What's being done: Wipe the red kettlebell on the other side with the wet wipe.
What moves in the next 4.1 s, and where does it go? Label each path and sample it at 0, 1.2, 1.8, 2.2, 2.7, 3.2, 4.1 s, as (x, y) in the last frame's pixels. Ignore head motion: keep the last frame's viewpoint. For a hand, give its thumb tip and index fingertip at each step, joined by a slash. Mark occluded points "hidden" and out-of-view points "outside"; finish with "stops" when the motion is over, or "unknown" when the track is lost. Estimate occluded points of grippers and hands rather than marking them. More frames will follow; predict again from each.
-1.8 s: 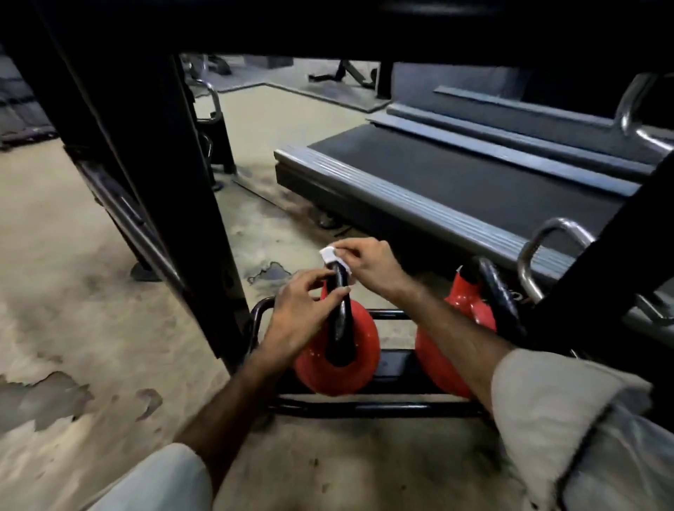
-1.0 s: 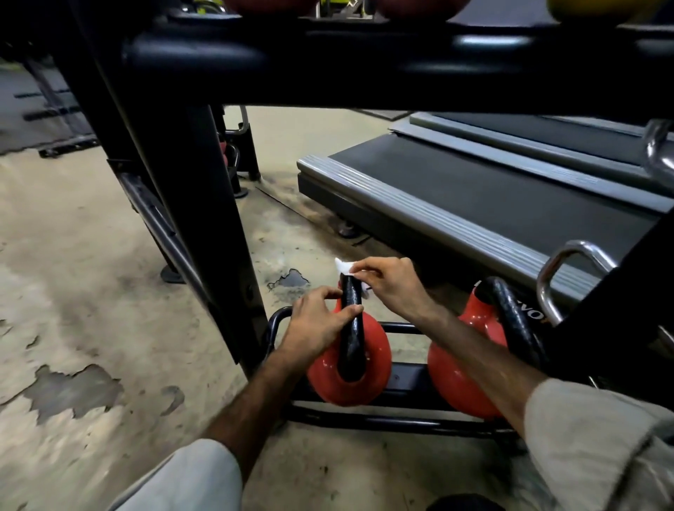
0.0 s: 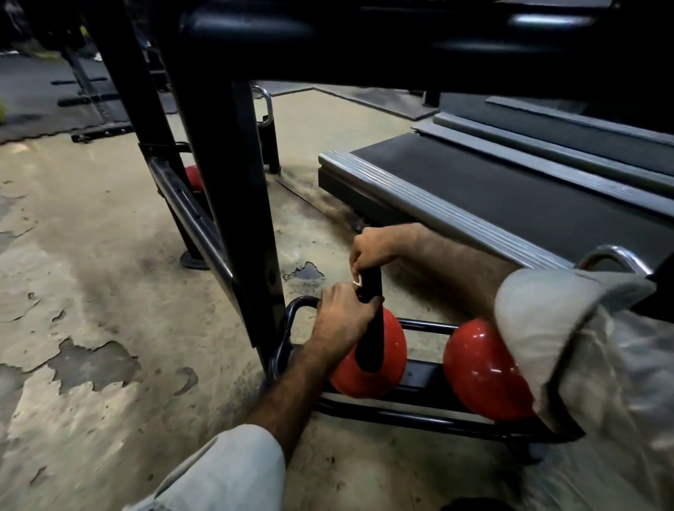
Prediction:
white wet wipe: (357, 282) (386, 278) (387, 287) (378, 277) (364, 289) (371, 306) (377, 314)
left hand: (382, 294)/(369, 302) (393, 297)/(368, 276) (396, 297)/(370, 279) (393, 297)/(373, 287) (340, 309)/(343, 304) (368, 282)/(378, 270) (381, 290)/(381, 271)
right hand: (357, 272)/(357, 277) (381, 284)/(383, 282) (384, 300)/(383, 293) (383, 290)/(376, 285) (378, 297)/(364, 297) (383, 318)/(368, 316) (386, 324)/(377, 318)

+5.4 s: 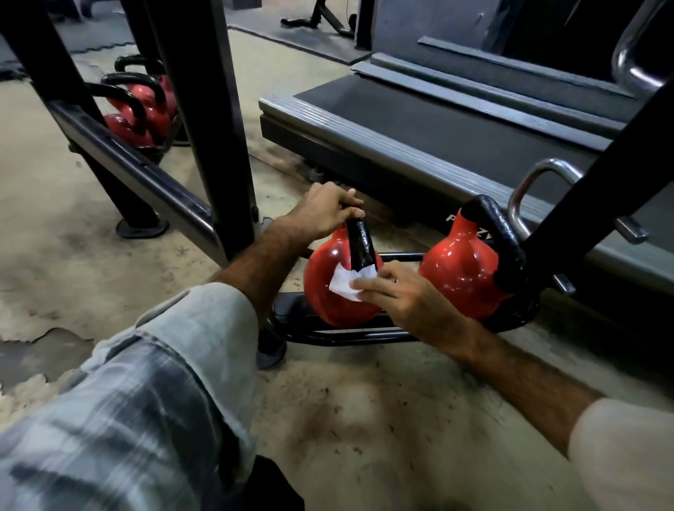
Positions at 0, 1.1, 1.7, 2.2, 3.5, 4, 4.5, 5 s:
white wet wipe: (350, 281) (373, 246) (371, 229) (374, 219) (541, 226) (529, 262) (517, 275) (519, 273)
left hand: (359, 213)/(360, 202) (367, 222)/(363, 197) (367, 220)/(363, 197) (359, 212)/(364, 197) (379, 221)/(371, 209) (505, 233)/(509, 219) stops
right hand: (366, 289)/(361, 285) (368, 257)/(362, 255) (365, 243)/(366, 242) (369, 227)/(372, 227) (545, 228)/(538, 218) (524, 272)/(523, 270) (516, 283)/(525, 282) (524, 284)/(528, 288)

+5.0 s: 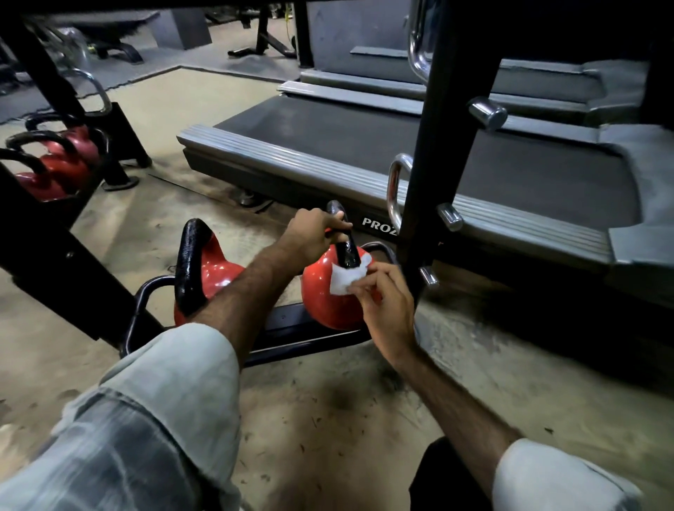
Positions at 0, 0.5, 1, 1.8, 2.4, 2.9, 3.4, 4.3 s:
white wet wipe: (348, 276) (356, 231) (339, 223) (330, 217) (325, 221) (315, 215) (316, 216) (334, 219)
left hand: (342, 239)/(346, 226) (344, 257)/(343, 237) (356, 262)/(343, 244) (352, 264)/(344, 234) (353, 247)/(343, 233) (357, 249)/(341, 233) (353, 247)/(338, 236) (360, 249)/(347, 219)
right hand: (355, 287)/(357, 290) (357, 250)/(354, 243) (345, 235)/(344, 227) (342, 223)/(335, 217) (326, 218)/(325, 223) (323, 208)/(334, 213) (324, 203)/(322, 212) (348, 228)/(337, 227)

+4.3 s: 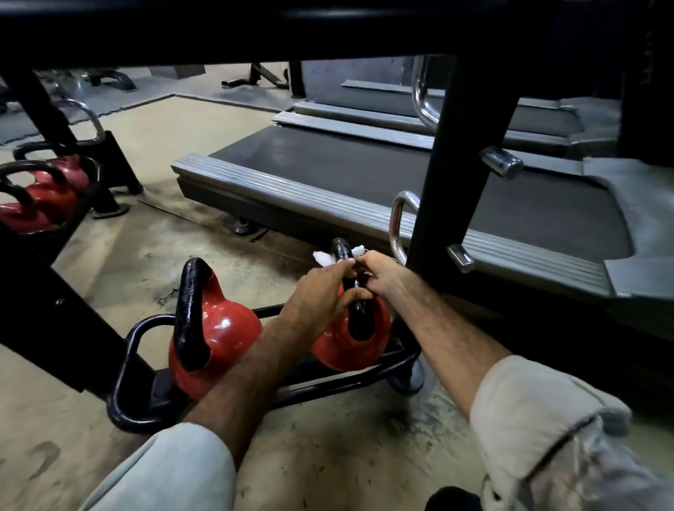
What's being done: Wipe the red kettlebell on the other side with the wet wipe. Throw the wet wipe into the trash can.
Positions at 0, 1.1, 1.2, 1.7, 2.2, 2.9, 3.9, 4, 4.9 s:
white wet wipe: (339, 256) (356, 257) (363, 278) (359, 289) hidden hidden (343, 310) (345, 309) (365, 302)
left hand: (371, 292)/(355, 259) (343, 257)/(348, 246) (342, 257)/(345, 244) (351, 257)/(343, 238) (342, 267)/(348, 262) (347, 274)/(352, 261) (361, 280)/(354, 255) (361, 281)/(355, 255) (335, 294)/(346, 282)
right hand: (353, 265)/(343, 265) (356, 273)/(349, 264) (363, 294)/(355, 285) (370, 297)/(365, 291) (340, 334)/(344, 327) (349, 343)/(353, 337) (367, 307)/(353, 309) (367, 308)/(351, 311) (362, 316)/(357, 296)

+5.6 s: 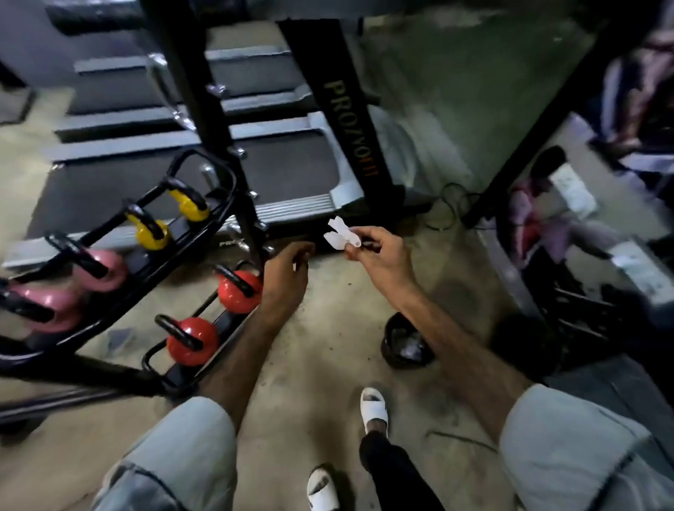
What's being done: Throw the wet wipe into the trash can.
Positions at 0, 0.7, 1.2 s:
white wet wipe: (341, 235) (463, 326) (425, 329)
left hand: (303, 261)/(312, 247) (426, 312)/(433, 310) (405, 329)/(411, 327)
right hand: (347, 250)/(347, 232) (472, 333)/(465, 319) (426, 333)/(425, 328)

